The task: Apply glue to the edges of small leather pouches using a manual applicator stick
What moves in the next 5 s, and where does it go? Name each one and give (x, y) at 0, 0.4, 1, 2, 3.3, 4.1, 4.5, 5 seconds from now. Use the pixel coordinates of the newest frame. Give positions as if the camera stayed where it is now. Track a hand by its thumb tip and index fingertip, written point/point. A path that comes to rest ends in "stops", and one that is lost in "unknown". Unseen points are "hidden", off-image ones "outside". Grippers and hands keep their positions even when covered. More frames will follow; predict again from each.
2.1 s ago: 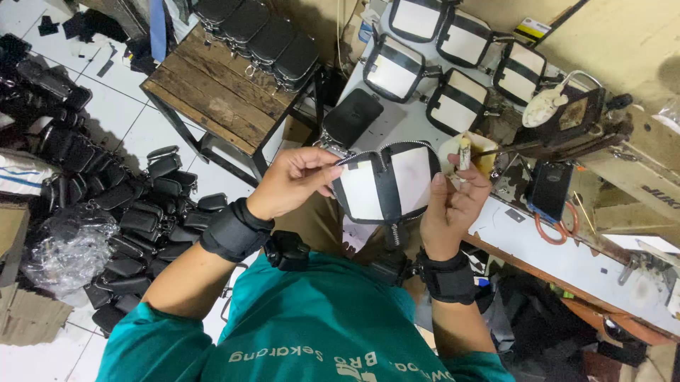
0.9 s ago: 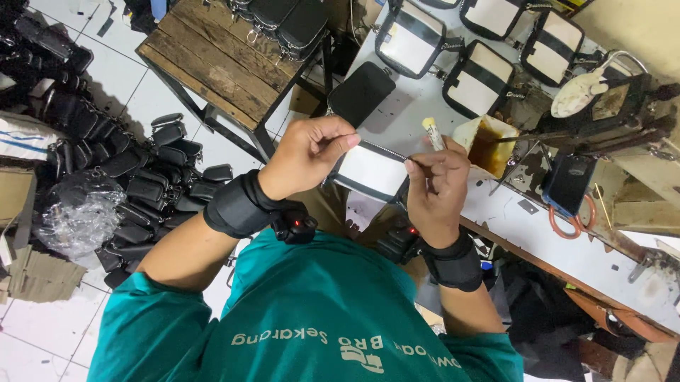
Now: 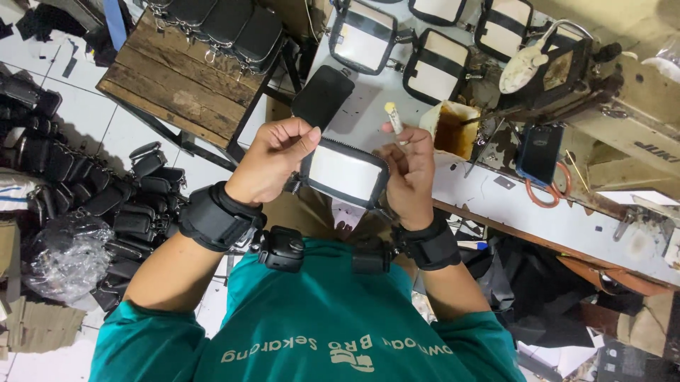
black and white zippered pouch: (343, 174) (339, 171) (336, 167) (355, 153) (347, 152) (352, 150) (352, 156) (355, 158)
white glue applicator stick: (395, 121) (399, 112) (423, 104) (427, 96) (460, 140) (464, 144) (461, 159) (390, 166)
left hand: (321, 131)/(317, 147) (318, 120)/(316, 142) (313, 117)/(309, 141) (338, 129)/(345, 122) (330, 159)/(328, 133) (337, 168)/(331, 127) (335, 167)/(334, 132) (336, 167)/(334, 134)
right hand: (384, 150)/(401, 139) (384, 147)/(405, 133) (404, 137)/(422, 126) (375, 155)/(417, 116) (462, 141)/(462, 138) (472, 136)/(471, 133) (472, 152)/(471, 146) (387, 165)/(385, 155)

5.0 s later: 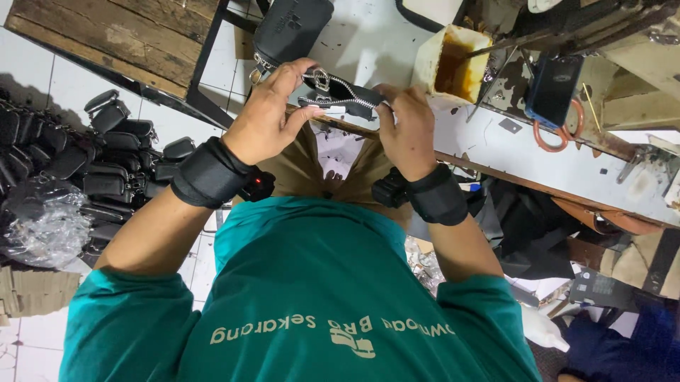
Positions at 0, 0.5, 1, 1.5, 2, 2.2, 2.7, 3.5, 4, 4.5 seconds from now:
black and white zippered pouch: (342, 98) (342, 98) (341, 97) (342, 96) (341, 95) (341, 95) (342, 97) (319, 76) (312, 70) (343, 89)
white glue applicator stick: (386, 105) hidden hidden hidden hidden hidden hidden (467, 63) (471, 69) (394, 124)
left hand: (319, 110)/(314, 66) (321, 109)/(315, 67) (321, 109)/(314, 68) (321, 108)/(315, 67) (321, 107)/(313, 65) (320, 105)/(315, 64) (324, 109)/(312, 64) (274, 44)/(297, 53) (277, 14)/(314, 29) (321, 34)/(324, 78)
right hand: (382, 105)/(380, 92) (381, 112)/(373, 111) (384, 117)/(381, 128) (385, 108)/(362, 93) (377, 115)/(373, 118) (377, 116)/(375, 119) (385, 111)/(379, 113) (468, 60)/(471, 55) (470, 64)/(475, 54) (411, 118)/(409, 108)

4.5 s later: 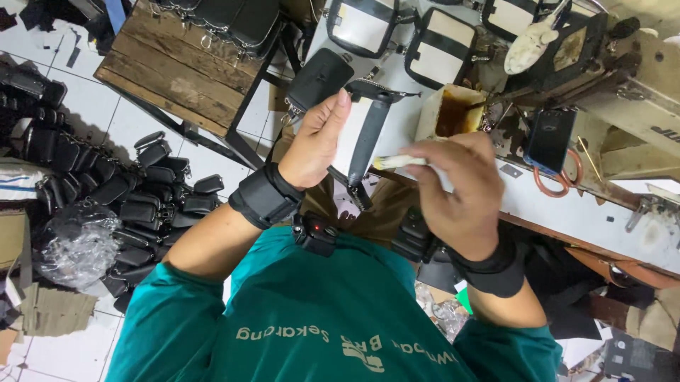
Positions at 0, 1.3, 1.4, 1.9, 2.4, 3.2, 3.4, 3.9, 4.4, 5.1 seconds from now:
black and white zippered pouch: (359, 135) (361, 142) (361, 146) (360, 144) (359, 148) (357, 154) (359, 154) (361, 135) (363, 135) (352, 140)
white glue applicator stick: (398, 161) (363, 172) (370, 163) (365, 177) (360, 180) (388, 174) (383, 175) (401, 162) (481, 133) (470, 128)
left hand: (344, 95)/(345, 126) (358, 95)/(371, 131) (362, 98)/(373, 132) (363, 105)/(373, 147) (360, 112)/(371, 141) (364, 140)/(372, 133) (358, 141)/(367, 132) (355, 174)/(344, 121) (356, 153)/(337, 134) (349, 154)/(335, 133)
right hand: (412, 158)/(410, 149) (385, 187)/(371, 177) (389, 174)/(375, 170) (392, 184)/(374, 180) (382, 184)/(366, 187) (401, 172)/(397, 164) (390, 174)/(388, 164) (422, 155)/(412, 149) (490, 129)/(493, 121) (476, 121)/(477, 118)

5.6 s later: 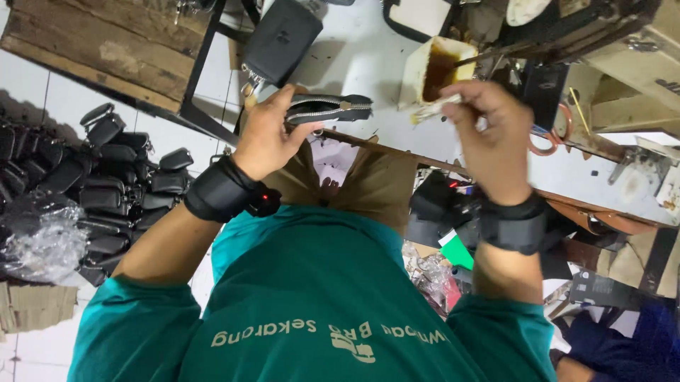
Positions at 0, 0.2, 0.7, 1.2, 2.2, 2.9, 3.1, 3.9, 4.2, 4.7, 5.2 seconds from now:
black and white zippered pouch: (327, 108) (331, 110) (336, 111) (335, 112) (334, 108) (334, 109) (334, 108) (333, 108) (304, 95) (277, 79) (284, 80)
white glue applicator stick: (436, 107) (383, 112) hidden hidden hidden hidden hidden hidden (426, 100) (453, 77) (455, 88)
left hand: (324, 124)/(302, 90) (319, 124)/(308, 92) (323, 122)/(313, 97) (324, 124)/(312, 98) (321, 122)/(306, 96) (323, 123)/(305, 95) (324, 123)/(306, 95) (323, 124)/(303, 92) (316, 117)/(284, 58) (228, 47)/(279, 41) (243, 38)/(289, 41)
right hand: (443, 101)/(442, 90) (381, 114)/(376, 107) (362, 106)/(353, 107) (358, 117)/(355, 120) (358, 104)/(353, 102) (356, 114)/(355, 113) (346, 109)/(348, 111) (359, 118)/(356, 114) (433, 103)/(431, 92) (452, 72)/(454, 67) (460, 77)/(462, 68)

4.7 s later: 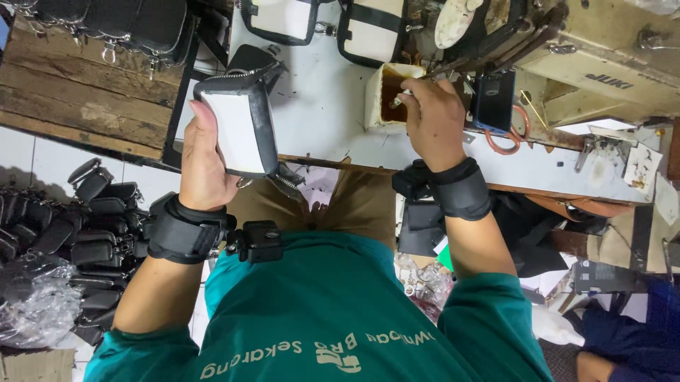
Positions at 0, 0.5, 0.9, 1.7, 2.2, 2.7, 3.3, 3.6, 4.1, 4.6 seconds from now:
black and white zippered pouch: (238, 125) (242, 127) (268, 133) (270, 144) (279, 148) (287, 150) (277, 153) (276, 154) (280, 144) (275, 130)
white glue applicator stick: (403, 98) (406, 107) (342, 152) (290, 169) (286, 182) (281, 177) (286, 191) (288, 187) (284, 187) (410, 96)
left hand: (188, 106)/(235, 92) (198, 98)/(242, 93) (229, 99)/(271, 97) (240, 109)/(282, 127) (251, 116)/(288, 126) (263, 111)/(287, 116) (259, 115)/(288, 142) (259, 114)/(292, 143) (238, 114)/(260, 110) (230, 110)/(240, 118)
right hand: (401, 94)/(402, 89) (408, 97)/(408, 89) (354, 149)/(350, 141) (324, 169)/(300, 173) (318, 178)/(293, 183) (304, 190)/(285, 182) (312, 198)/(297, 197) (317, 196)/(292, 186) (311, 181)/(289, 187) (418, 94)/(418, 88)

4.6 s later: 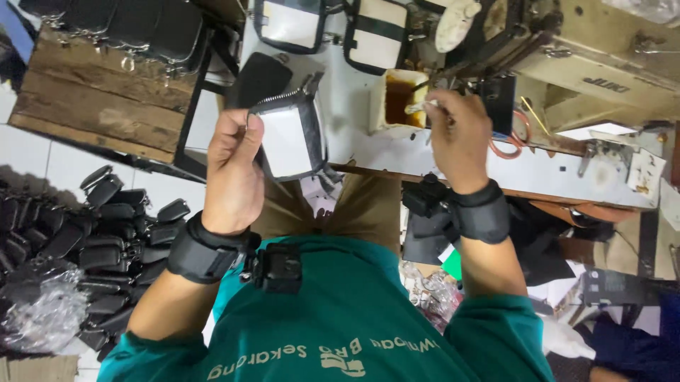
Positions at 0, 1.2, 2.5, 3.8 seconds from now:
black and white zippered pouch: (290, 136) (310, 122) (319, 137) (319, 151)
white glue applicator stick: (421, 106) (472, 84) (340, 111) (303, 144)
left hand: (249, 115)/(258, 123) (272, 139)/(270, 133) (290, 151)/(289, 149) (292, 150)/(296, 148)
right hand: (428, 104)/(428, 99) (492, 76)/(488, 70) (355, 104)/(355, 95) (320, 148)/(308, 150)

